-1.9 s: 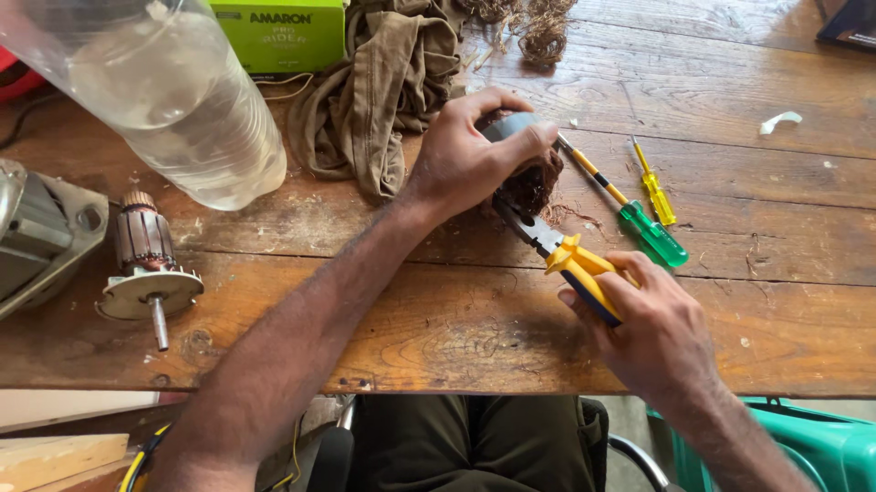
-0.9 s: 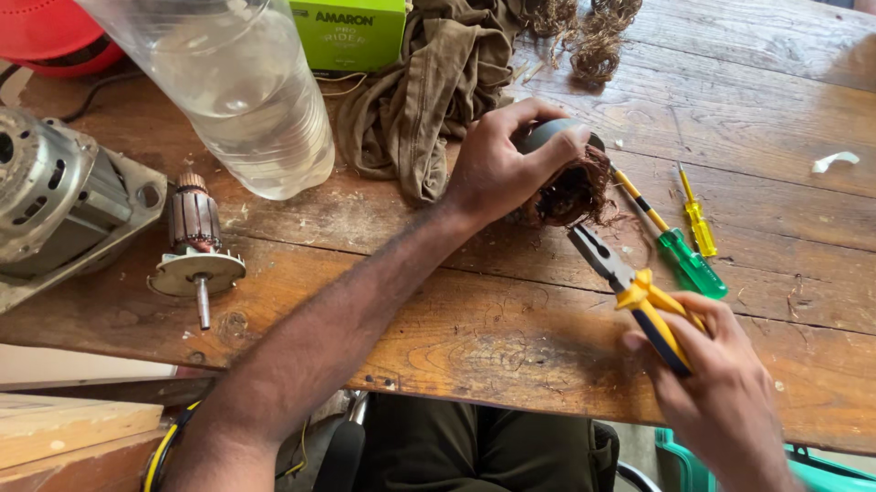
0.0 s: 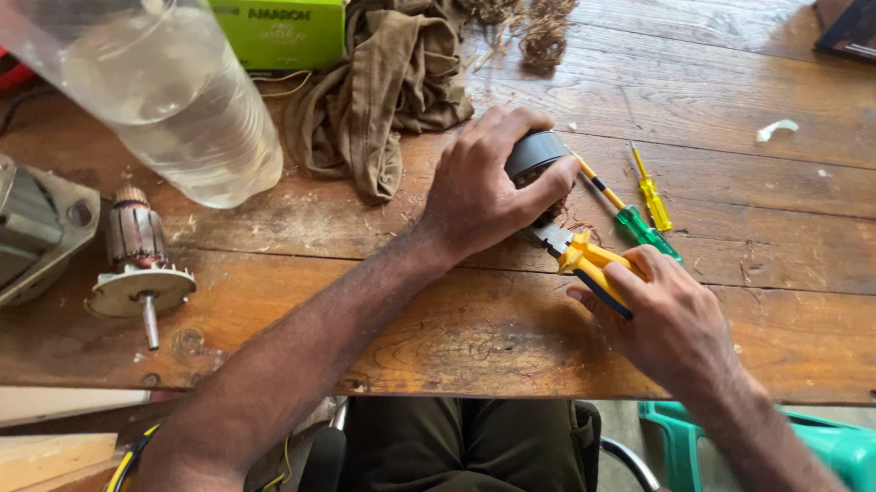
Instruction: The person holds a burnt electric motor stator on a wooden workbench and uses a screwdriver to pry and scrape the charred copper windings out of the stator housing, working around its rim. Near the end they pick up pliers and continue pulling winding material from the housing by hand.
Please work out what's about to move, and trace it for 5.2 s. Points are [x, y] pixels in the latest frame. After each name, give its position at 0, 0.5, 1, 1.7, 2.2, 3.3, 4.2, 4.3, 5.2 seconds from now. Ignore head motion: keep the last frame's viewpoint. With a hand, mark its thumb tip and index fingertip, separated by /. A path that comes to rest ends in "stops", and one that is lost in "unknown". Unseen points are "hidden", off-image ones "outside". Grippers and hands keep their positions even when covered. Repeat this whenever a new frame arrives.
grey motor stator with burnt copper windings: [539, 169] [524, 152] [506, 147] [521, 171] [518, 165] [529, 170] [523, 155] [524, 157] [535, 160]
pliers with yellow and black handles: [574, 251] [576, 236] [576, 227] [689, 228] stops
left hand: [568, 168]/[542, 133] [536, 113]/[537, 108] [512, 101]/[518, 103] [539, 157]/[534, 134] [524, 147]/[529, 131] [540, 142]/[540, 118] [550, 136]/[505, 113] [543, 142]/[499, 107] [544, 161]/[522, 94]
right hand: [573, 298]/[600, 277] [585, 289]/[590, 253] [583, 271]/[589, 237] [673, 265]/[708, 252] [507, 237]/[510, 192] [522, 228]/[524, 221] [530, 193]/[558, 182] [531, 195]/[556, 184] [573, 169]/[573, 165]

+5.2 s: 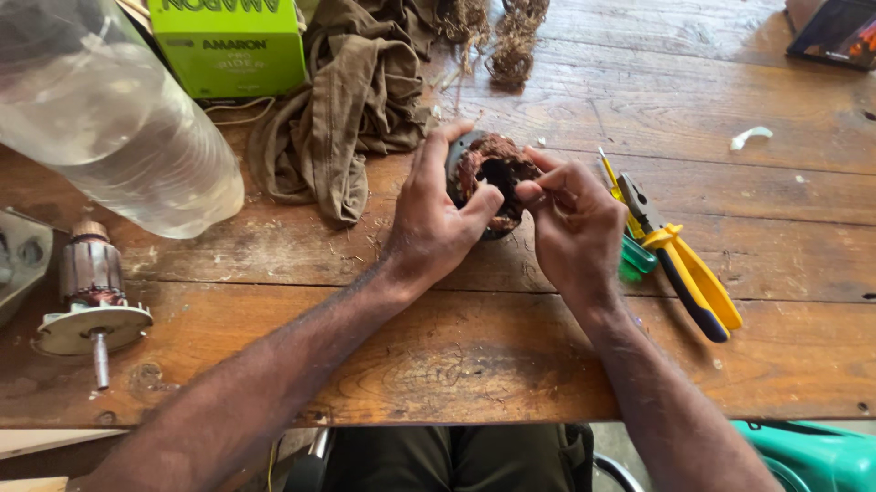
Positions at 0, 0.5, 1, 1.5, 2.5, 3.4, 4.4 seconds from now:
grey motor stator with burnt copper windings: [489, 182] [494, 182] [500, 180] [489, 179] [511, 190] [499, 205] [502, 207]
left hand: [496, 183]/[469, 118] [494, 190]/[481, 121] [499, 193]/[497, 124] [493, 196]/[488, 123] [512, 224]/[529, 145] [487, 160]/[481, 165] [607, 476]/[592, 462]
right hand: [530, 189]/[529, 186] [535, 182]/[539, 190] [562, 174]/[560, 169] [516, 232]/[514, 207] [501, 235]/[498, 211] [524, 226]/[541, 237] [511, 228]/[531, 230]

